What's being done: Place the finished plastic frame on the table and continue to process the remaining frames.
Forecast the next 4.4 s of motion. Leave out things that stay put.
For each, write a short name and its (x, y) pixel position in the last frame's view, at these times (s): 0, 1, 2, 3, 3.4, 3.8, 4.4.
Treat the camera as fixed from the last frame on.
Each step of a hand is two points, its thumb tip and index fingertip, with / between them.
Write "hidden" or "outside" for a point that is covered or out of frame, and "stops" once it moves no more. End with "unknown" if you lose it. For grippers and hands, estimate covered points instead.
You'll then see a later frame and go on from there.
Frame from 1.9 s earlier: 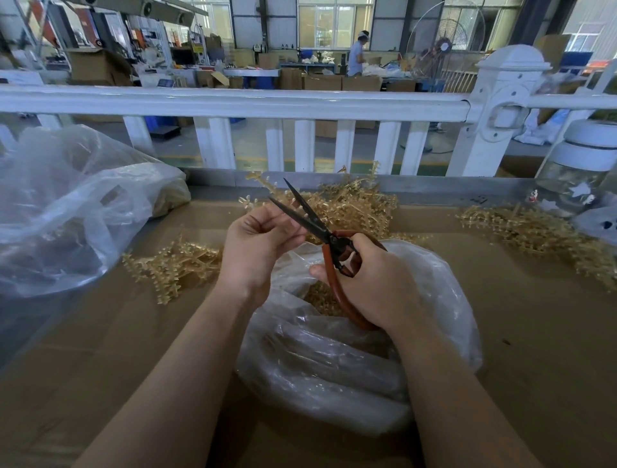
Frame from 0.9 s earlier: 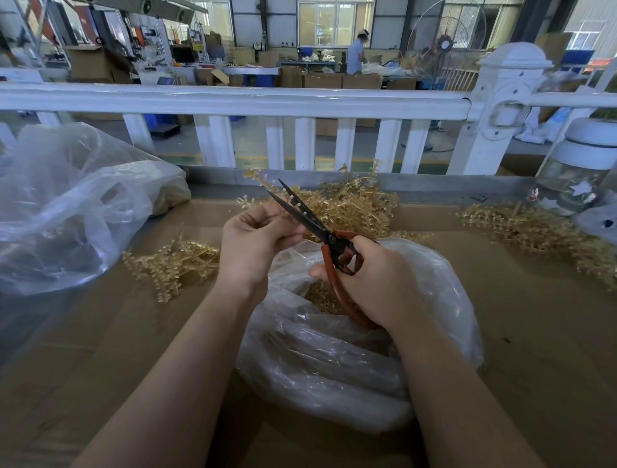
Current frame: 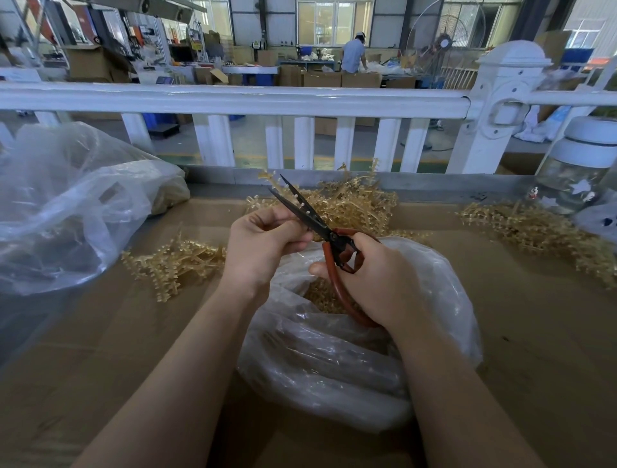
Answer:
red-handled scissors: (335, 239) (337, 237) (350, 225) (347, 226) (338, 238) stops
gold plastic branch frame: (287, 206) (289, 207) (314, 239) (308, 233) (298, 238) stops
left hand: (302, 229)/(306, 222) (305, 227)/(307, 222) (317, 233)/(307, 223) (305, 213)/(305, 229) (291, 213)/(300, 222) (289, 214)/(300, 220) (294, 214)/(300, 228)
right hand: (309, 264)/(341, 261) (311, 262)/(344, 261) (332, 238)/(337, 248) (323, 244)/(338, 245) (314, 257)/(341, 255) (313, 261)/(342, 257) (312, 262)/(341, 261)

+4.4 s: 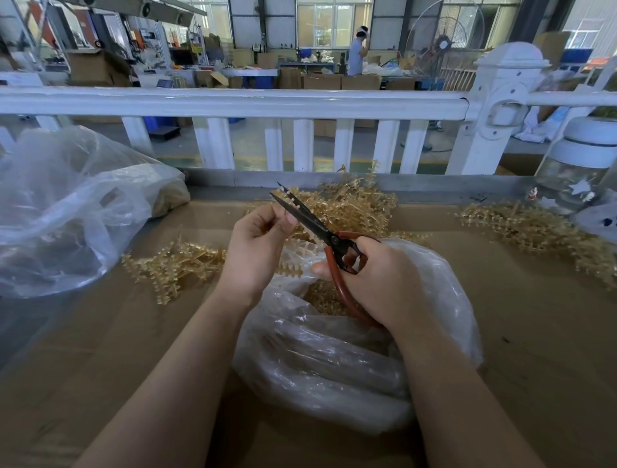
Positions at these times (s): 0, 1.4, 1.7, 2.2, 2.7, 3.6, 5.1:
left hand: (293, 216)/(299, 230) (304, 232)/(313, 230) (305, 232)/(313, 234) (297, 217)/(307, 218) (303, 221)/(308, 233) (295, 216)/(305, 221) (301, 220)/(312, 225)

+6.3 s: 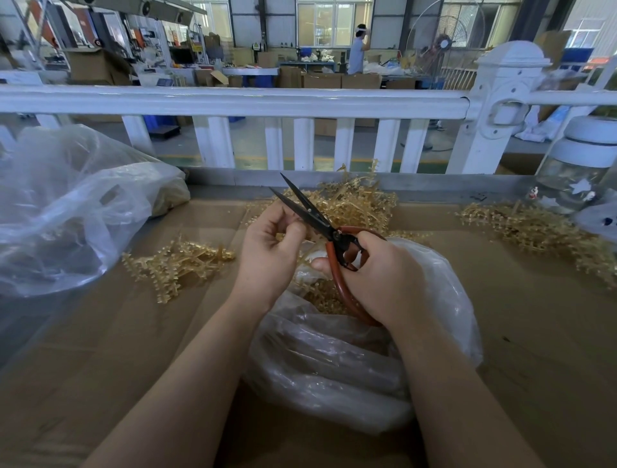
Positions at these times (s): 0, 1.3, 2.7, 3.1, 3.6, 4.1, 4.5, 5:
red-handled scissors: (336, 236) (392, 211) (336, 241) stops
gold plastic branch frame: (307, 239) (325, 233) (276, 195) stops
left hand: (296, 223)/(310, 220) (341, 247)/(339, 246) (293, 220)/(289, 213) (296, 222)/(295, 219) (297, 219)/(299, 212) (301, 226)/(302, 219) stops
right hand: (312, 258)/(346, 258) (358, 225)/(357, 232) (311, 260)/(336, 252) (313, 260)/(341, 253) (316, 259)/(341, 257) (316, 257)/(347, 251) (315, 257)/(346, 250) (313, 261)/(343, 256)

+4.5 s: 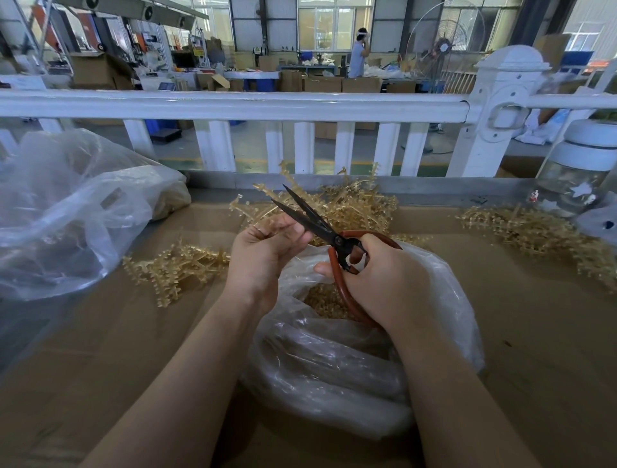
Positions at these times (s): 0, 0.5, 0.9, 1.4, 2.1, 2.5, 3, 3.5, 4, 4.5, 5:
red-handled scissors: (339, 242) (336, 245) (337, 245) (337, 244) (335, 248) (351, 231) (352, 231) (336, 240) stops
gold plastic branch frame: (278, 205) (276, 204) (277, 203) (276, 204) (271, 208) (310, 222) (310, 224) (290, 210) (288, 211) (288, 210) (289, 216)
left hand: (303, 230)/(304, 224) (303, 230)/(303, 225) (304, 228)/(302, 225) (304, 228)/(301, 223) (293, 228)/(292, 218) (330, 248)/(329, 244) (325, 232)/(325, 241) (297, 217)/(304, 226) (297, 220)/(306, 225) (297, 218)/(302, 220) (302, 227)/(304, 224)
right hand: (315, 261)/(346, 254) (312, 265)/(343, 260) (313, 265)/(339, 260) (313, 265)/(349, 271) (313, 262)/(344, 279) (330, 243)/(336, 255) (328, 247)/(335, 253) (310, 259)/(334, 249) (317, 261)/(348, 258) (315, 262)/(345, 262) (314, 260)/(344, 253)

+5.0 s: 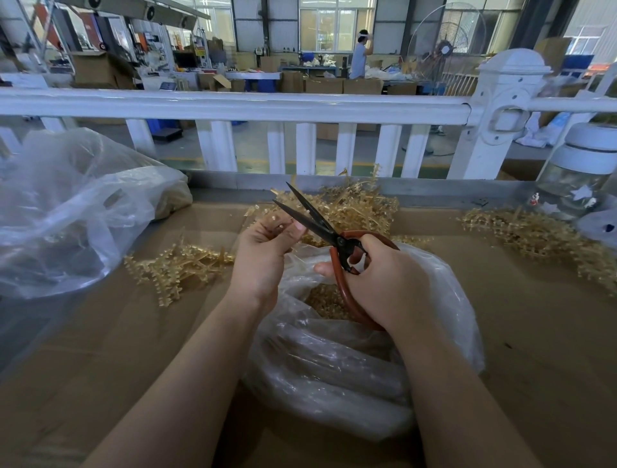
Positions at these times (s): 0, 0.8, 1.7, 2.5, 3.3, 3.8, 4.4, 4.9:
red-handled scissors: (340, 242) (339, 242) (342, 238) (350, 230) (338, 243) stops
gold plastic branch frame: (291, 216) (291, 212) (303, 227) (315, 224) (288, 221) stops
left hand: (304, 227)/(306, 225) (302, 223)/(303, 216) (311, 233)/(312, 236) (316, 229)/(315, 234) (296, 227)/(289, 227) (306, 229)/(304, 226) (310, 228)/(308, 230) (302, 222)/(305, 221)
right hand: (316, 260)/(345, 254) (314, 262)/(348, 263) (323, 251)/(342, 267) (333, 240)/(340, 256) (319, 258)/(351, 262) (316, 261)/(352, 263) (318, 262)/(348, 265) (319, 260)/(346, 258)

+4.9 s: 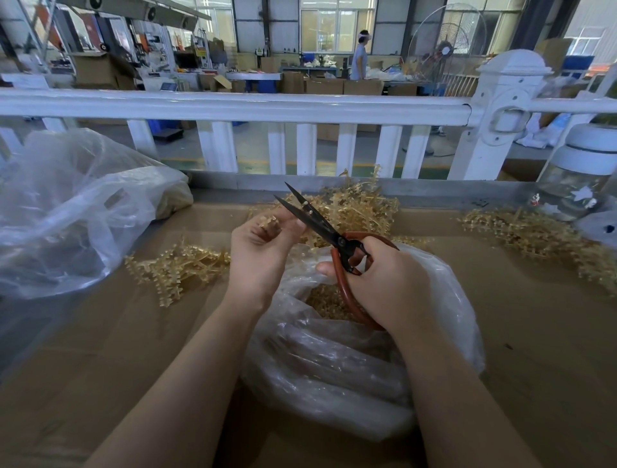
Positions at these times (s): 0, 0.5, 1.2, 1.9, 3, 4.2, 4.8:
red-handled scissors: (341, 243) (340, 241) (341, 241) (341, 241) (342, 241) (367, 225) (395, 216)
gold plastic branch frame: (293, 220) (295, 224) (299, 226) (302, 228) (307, 232) (324, 245) (342, 236)
left hand: (302, 223)/(305, 222) (302, 224)/(307, 218) (313, 225)/(312, 217) (295, 217)/(302, 214) (302, 222)/(307, 217) (309, 228)/(313, 227) (310, 222)/(328, 232)
right hand: (319, 261)/(346, 259) (319, 260)/(346, 257) (317, 258)/(349, 256) (321, 260)/(348, 264) (318, 260)/(349, 263) (344, 235)/(355, 251) (363, 230)/(361, 249)

